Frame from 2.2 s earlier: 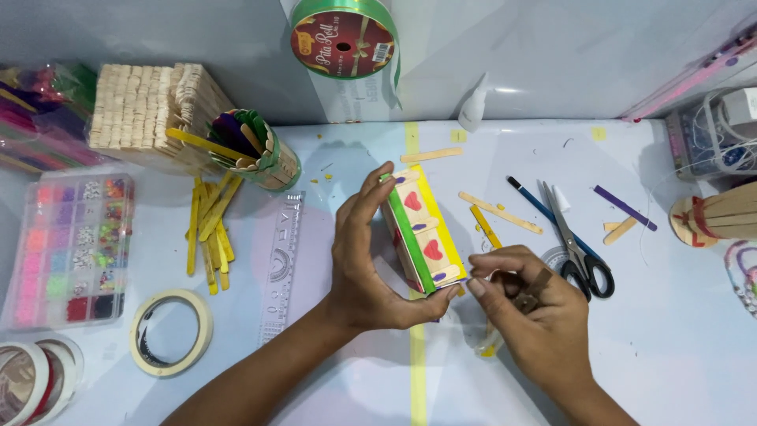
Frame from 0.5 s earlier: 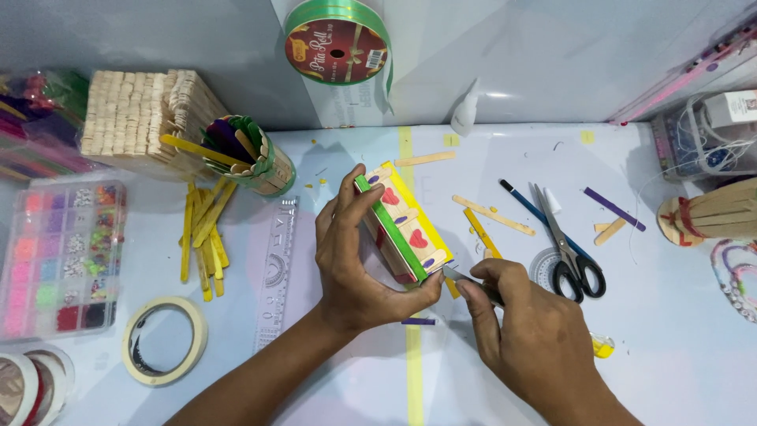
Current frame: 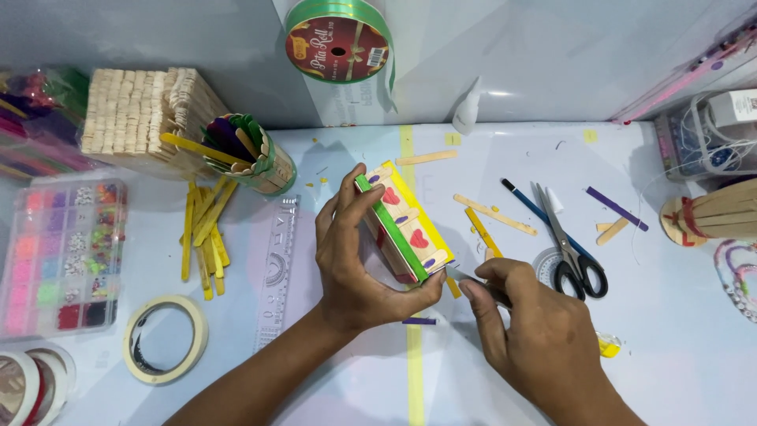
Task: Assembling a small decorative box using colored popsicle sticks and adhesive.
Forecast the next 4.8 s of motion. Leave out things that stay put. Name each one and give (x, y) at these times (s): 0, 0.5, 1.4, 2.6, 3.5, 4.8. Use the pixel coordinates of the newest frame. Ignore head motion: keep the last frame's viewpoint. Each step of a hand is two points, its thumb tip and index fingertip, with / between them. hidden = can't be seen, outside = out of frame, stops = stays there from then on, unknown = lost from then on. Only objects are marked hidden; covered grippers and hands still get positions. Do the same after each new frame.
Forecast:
popsicle-stick box with red hearts: (403, 225) (405, 227) (401, 224) (403, 233) (419, 256) (412, 229)
yellow and clear utility knife: (530, 309) (532, 307) (532, 302) (543, 281) (545, 291) (515, 318)
left hand: (439, 268)/(376, 195) (441, 267)/(378, 198) (435, 270)/(372, 196) (413, 252)/(361, 168) (433, 268)/(383, 178) (448, 278)/(384, 193)
right hand: (466, 292)/(488, 272) (469, 287)/(492, 267) (462, 287)/(482, 267) (500, 266)/(499, 260) (501, 276)/(494, 239) (497, 272)/(472, 279)

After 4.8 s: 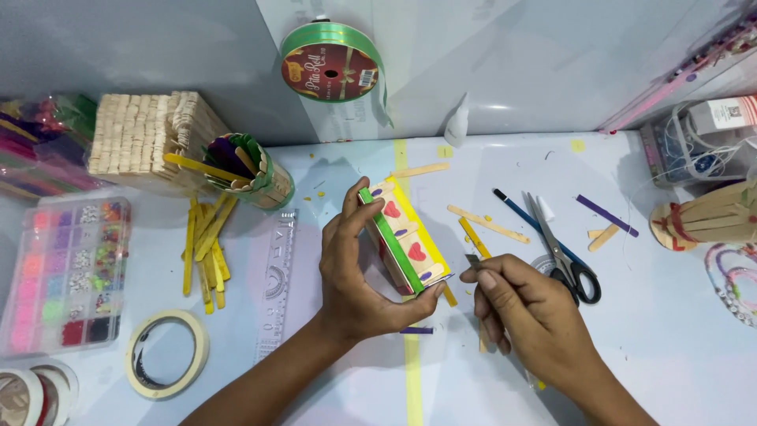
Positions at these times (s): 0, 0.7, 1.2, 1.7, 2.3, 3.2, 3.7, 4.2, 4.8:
popsicle-stick box with red hearts: (403, 238) (398, 232) (391, 229) (420, 240) (427, 236) (424, 240) (431, 249) (390, 254) (388, 262)
yellow and clear utility knife: (506, 322) (510, 305) (516, 285) (535, 286) (531, 280) (539, 272) (547, 275) (493, 311) (476, 318)
left hand: (439, 284)/(375, 205) (443, 273)/(347, 193) (409, 255)/(322, 175) (356, 271)/(335, 191) (365, 257)/(354, 198) (392, 259)/(358, 199) (404, 272)/(362, 199) (438, 302)/(324, 208) (433, 305)/(334, 218)
right hand: (487, 278)/(464, 286) (466, 283)/(459, 263) (464, 279)/(459, 252) (468, 300)/(484, 225) (461, 288)/(480, 217) (483, 275)/(477, 243) (501, 251)/(485, 248) (449, 290)/(435, 270) (432, 302)/(418, 283)

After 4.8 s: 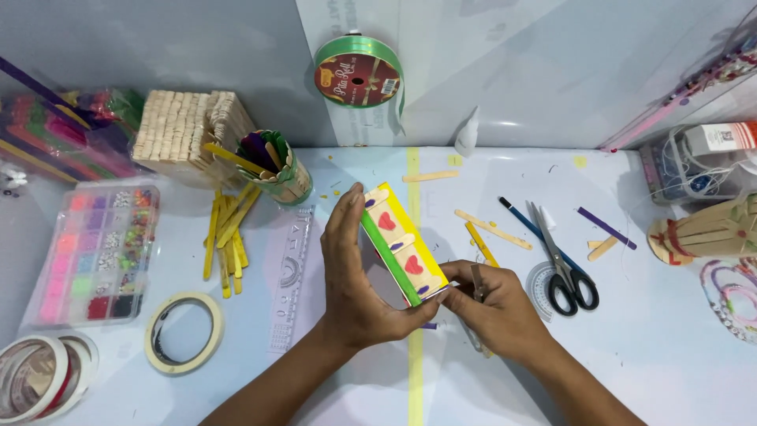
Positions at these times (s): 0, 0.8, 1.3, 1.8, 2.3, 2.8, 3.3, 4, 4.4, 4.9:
popsicle-stick box with red hearts: (402, 246) (386, 241) (383, 239) (382, 239) (382, 239) (380, 238) (378, 240) (379, 240) (377, 233) (371, 238)
yellow and clear utility knife: (479, 310) (487, 311) (498, 305) (500, 306) (502, 304) (505, 301) (519, 291) (505, 301) (529, 298) (523, 287)
left hand: (441, 289)/(358, 203) (429, 277)/(347, 204) (429, 275)/(342, 209) (425, 274)/(341, 210) (424, 272)/(342, 209) (426, 270)/(343, 209) (428, 275)/(338, 211) (425, 274)/(340, 208) (402, 256)/(325, 185) (327, 239)/(314, 177)
right hand: (438, 292)/(426, 276) (447, 288)/(440, 296) (460, 299)/(458, 273) (446, 298)/(461, 289) (445, 295)/(462, 287) (448, 290)/(467, 284) (465, 273)/(484, 273) (447, 293)/(465, 289) (492, 274)/(503, 264) (488, 270)/(501, 260)

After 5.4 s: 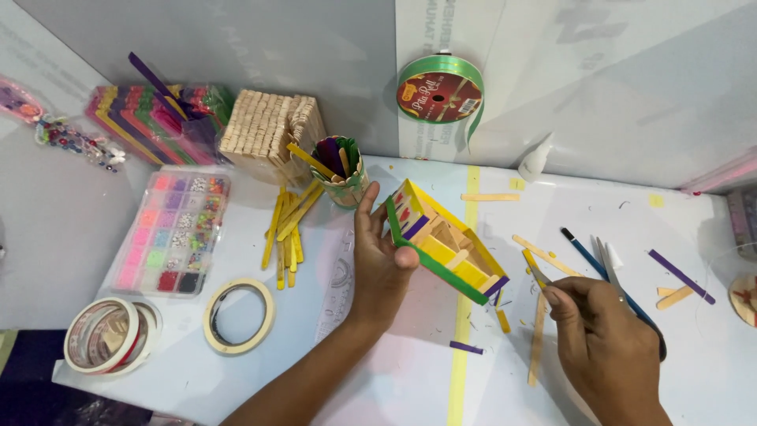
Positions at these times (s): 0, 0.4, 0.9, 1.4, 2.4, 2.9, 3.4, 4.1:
popsicle-stick box with red hearts: (445, 244) (446, 243) (432, 239) (455, 240) (463, 244) stops
yellow and clear utility knife: (588, 325) (580, 325) (570, 341) (529, 367) (530, 372) (527, 374) stops
left hand: (399, 262)/(378, 186) (395, 266)/(375, 186) (466, 273)/(388, 175) (487, 287)/(423, 190) (497, 287)/(426, 198) (495, 287)/(425, 202) (492, 286)/(424, 203) (487, 289)/(423, 206)
right hand: (557, 295)/(566, 287) (552, 294)/(562, 284) (550, 294)/(537, 296) (506, 316)/(504, 332) (511, 315)/(499, 325) (510, 318)/(501, 327) (507, 317)/(500, 329) (502, 318)/(494, 330)

